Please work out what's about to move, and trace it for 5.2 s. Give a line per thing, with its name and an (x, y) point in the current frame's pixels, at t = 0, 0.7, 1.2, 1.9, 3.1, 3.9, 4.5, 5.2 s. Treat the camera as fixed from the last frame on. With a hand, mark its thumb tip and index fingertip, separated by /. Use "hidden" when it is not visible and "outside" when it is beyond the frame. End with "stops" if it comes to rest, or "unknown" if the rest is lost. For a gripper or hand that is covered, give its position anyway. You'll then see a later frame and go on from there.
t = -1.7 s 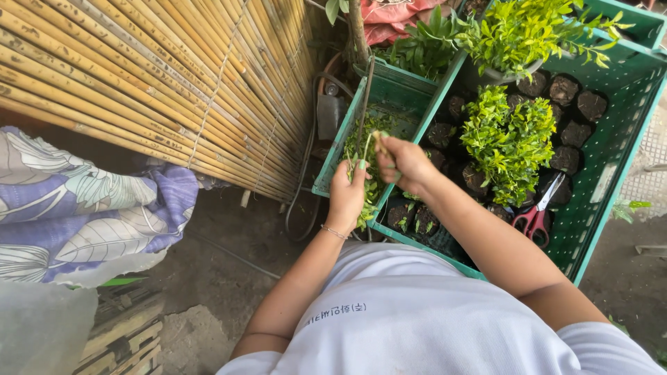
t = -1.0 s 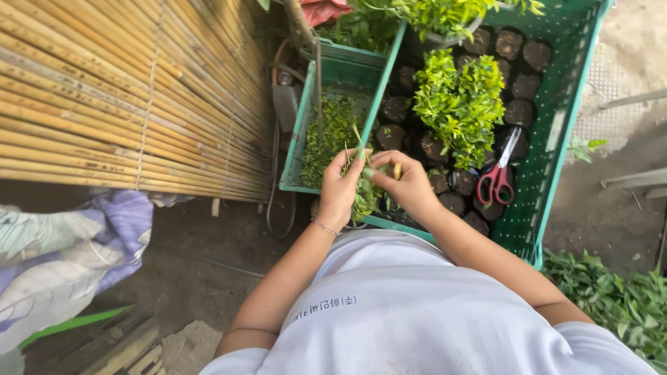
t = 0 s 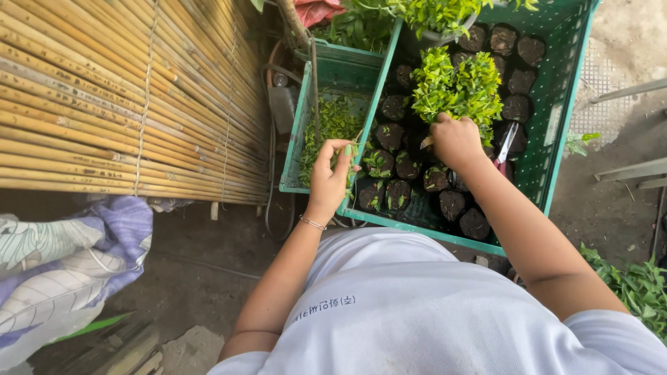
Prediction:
small wooden-handled knife: (427, 142) (346, 155) (343, 125) (333, 147) (323, 147) (333, 117) (346, 106) (344, 120)
bunch of leafy cuttings: (350, 167) (333, 164) (324, 166) (315, 155) (308, 148) (312, 160) (316, 150) (317, 146)
left hand: (349, 150)/(351, 148) (322, 148)/(326, 151) (314, 154)/(320, 158) (308, 152)/(305, 151) (310, 155)/(303, 153) (313, 156)/(305, 153) (319, 147)/(317, 149) (320, 148)/(311, 148)
right hand: (443, 139)/(442, 138) (349, 150)/(344, 167) (343, 120)/(343, 134) (333, 132)/(333, 150) (322, 138)/(323, 152) (324, 129)/(327, 129) (338, 118)/(341, 126) (348, 121)/(344, 133)

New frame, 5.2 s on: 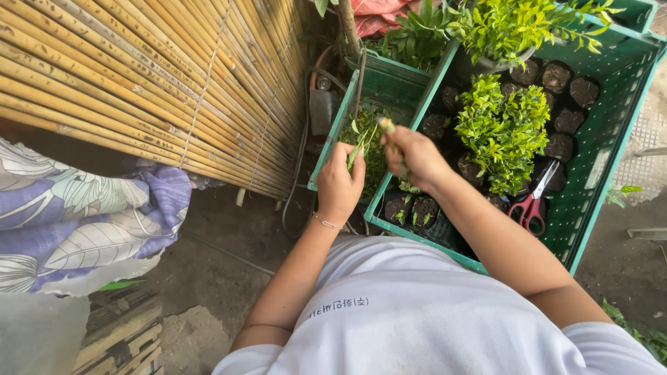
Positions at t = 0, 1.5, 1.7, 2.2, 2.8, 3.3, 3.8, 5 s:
small wooden-handled knife: (389, 130) (390, 129) (378, 153) (385, 130) (376, 155) (382, 154) (395, 157) (406, 165)
bunch of leafy cuttings: (359, 151) (349, 171) (349, 163) (350, 168) (354, 182) (355, 183) (364, 183) (364, 168)
left hand: (361, 153)/(352, 152) (350, 156)/(348, 160) (350, 156)/(349, 159) (351, 158)/(351, 163) (357, 160)/(358, 168) (361, 165)/(359, 171) (367, 163)/(362, 175) (363, 161)/(365, 162)
right hand: (392, 132)/(386, 143) (391, 125)/(389, 139) (382, 146)/(381, 162) (388, 127)/(383, 140) (382, 147)/(380, 167) (388, 146)/(393, 170) (401, 146)/(401, 169) (407, 174)/(400, 162)

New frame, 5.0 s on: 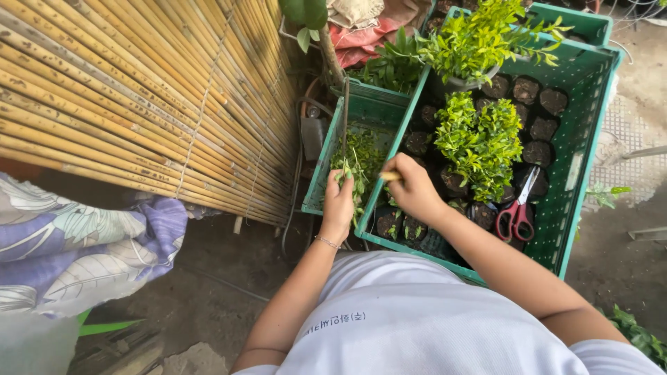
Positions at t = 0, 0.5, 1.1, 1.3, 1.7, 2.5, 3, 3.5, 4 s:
small wooden-handled knife: (390, 176) (445, 212) (487, 176) (479, 171) (468, 179) (390, 171) (378, 138) (363, 148) (366, 155)
bunch of leafy cuttings: (352, 182) (418, 210) (475, 160) (466, 157) (462, 163) hidden hidden hidden hidden
single leafy sprig: hidden hidden (387, 172) (387, 174) (391, 176) (370, 179) (356, 189) (346, 184) (347, 188)
left hand: (351, 176)/(353, 177) (385, 182)/(399, 179) (389, 174)/(382, 172) (387, 173)/(385, 172) (388, 174)/(390, 174) (371, 165)/(371, 165) (357, 170)/(357, 173) (345, 169)/(349, 171) (347, 172)/(351, 175)
right hand: (392, 184)/(384, 173) (438, 210)/(435, 193) (481, 178)/(485, 170) (476, 174)/(476, 169) (467, 183)/(466, 173) (396, 168)/(385, 180) (382, 137)/(374, 146) (367, 144)/(362, 158) (370, 152)/(363, 163)

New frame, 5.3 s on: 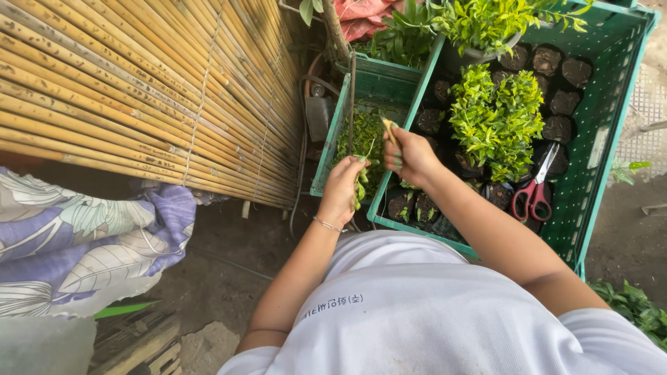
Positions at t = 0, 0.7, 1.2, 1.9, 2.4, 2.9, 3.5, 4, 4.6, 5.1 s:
small wooden-handled knife: (390, 130) (379, 158) (414, 150) (507, 208) (577, 252) (563, 254) (619, 241) (657, 251) (622, 230) (622, 219)
single leafy sprig: (361, 175) (358, 164) (390, 165) (526, 220) (581, 245) (572, 248) (625, 228) outside (647, 210) (638, 203)
small leafy plant in black bag: (474, 140) (474, 140) (474, 140) (474, 140) (439, 145) (443, 149) (506, 159) (550, 177) stops
left hand: (360, 162)/(363, 163) (362, 165)/(355, 165) (390, 165)/(385, 164) (491, 193)/(492, 200) (423, 180)/(417, 145) (434, 181)/(425, 146) (502, 203)/(500, 152) (544, 230)/(540, 171) stops
right hand: (393, 128)/(386, 140) (385, 148)/(379, 163) (412, 151)/(410, 154) (514, 213)/(522, 206) (569, 241)/(575, 240) (557, 242)/(561, 239) (599, 227)/(608, 222) (627, 210)/(646, 204) (593, 207)/(611, 198) (593, 203)/(606, 193)

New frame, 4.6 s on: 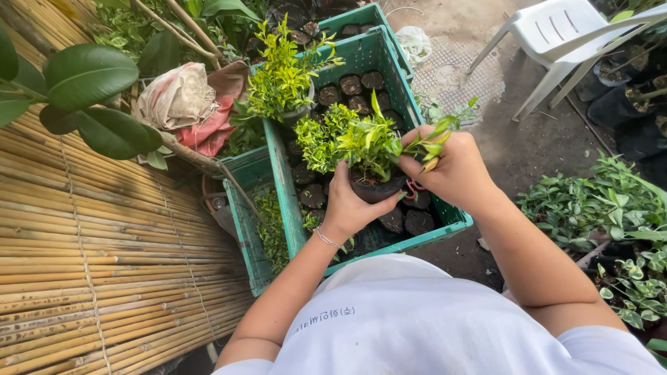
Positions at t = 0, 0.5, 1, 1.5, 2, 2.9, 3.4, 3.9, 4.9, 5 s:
small wooden-handled knife: (429, 164) (425, 156) (393, 146) (366, 148) (511, 153) (471, 173) (463, 176) (440, 184) (426, 195) (425, 194)
single leafy sprig: (429, 141) (423, 139) (389, 128) hidden hidden hidden hidden hidden hidden hidden
small leafy plant in black bag: (373, 158) (370, 158) (355, 151) (331, 154) (336, 173) stops
left hand: (398, 196)/(363, 157) (397, 197)/(363, 157) (379, 187)/(343, 144) (353, 189)/(311, 153) (361, 192)/(320, 183) (319, 231)/(323, 219) (326, 242)/(327, 238) (253, 224)/(242, 217) (329, 231)/(332, 228) (324, 226)/(325, 225)
right hand: (402, 162)/(405, 149) (401, 159)/(402, 147) (381, 153)/(390, 141) (354, 162)/(364, 150) (481, 162)/(475, 146) (458, 181)/(451, 175) (451, 183)/(445, 180) (428, 190)/(425, 186) (414, 199)/(415, 196) (414, 199)/(415, 195)

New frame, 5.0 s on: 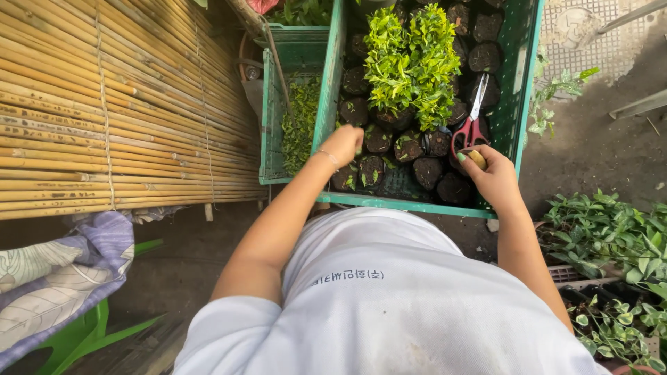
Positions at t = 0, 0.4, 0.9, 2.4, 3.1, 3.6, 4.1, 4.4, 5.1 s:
small wooden-handled knife: (476, 158) (475, 158) (530, 147) (445, 162) (446, 162) (447, 159) (444, 158) (442, 158) (435, 157)
left hand: (354, 143)/(356, 144) (274, 99)/(272, 90) (257, 104)/(251, 86) outside outside outside (389, 17)/outside outside outside
right hand: (461, 159)/(464, 155) (460, 158)/(465, 155) (510, 152)/(518, 139) (442, 169)/(447, 166) (444, 168)/(446, 164) (444, 167)/(449, 163) (442, 166)/(446, 162) (439, 165)/(443, 162) (435, 163)/(438, 160)

